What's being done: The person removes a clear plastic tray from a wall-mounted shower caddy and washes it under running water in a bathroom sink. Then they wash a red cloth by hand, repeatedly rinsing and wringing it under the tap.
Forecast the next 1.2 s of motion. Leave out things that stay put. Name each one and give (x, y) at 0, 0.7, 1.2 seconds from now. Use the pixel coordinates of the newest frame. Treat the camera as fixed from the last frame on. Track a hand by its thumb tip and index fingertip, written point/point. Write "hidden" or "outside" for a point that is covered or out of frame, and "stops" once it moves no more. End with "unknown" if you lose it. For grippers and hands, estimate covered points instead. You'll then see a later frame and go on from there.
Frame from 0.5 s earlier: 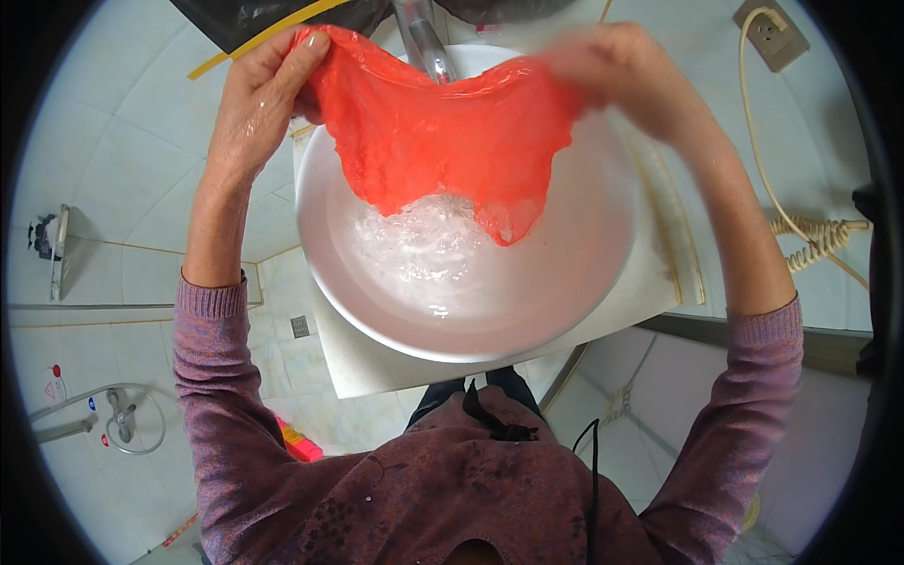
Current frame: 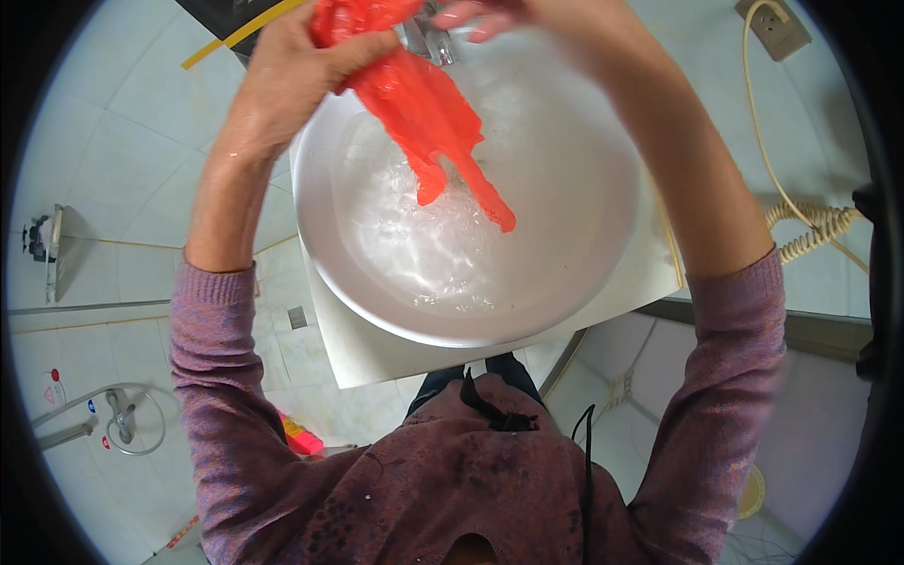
thin red cloth: (412, 96) (311, 95) (335, 90)
left hand: (397, 26)/outside (280, 13)/(276, 14) (314, 13)/(317, 16)
right hand: outside (481, 182)/(476, 179) (444, 149)/(445, 121)

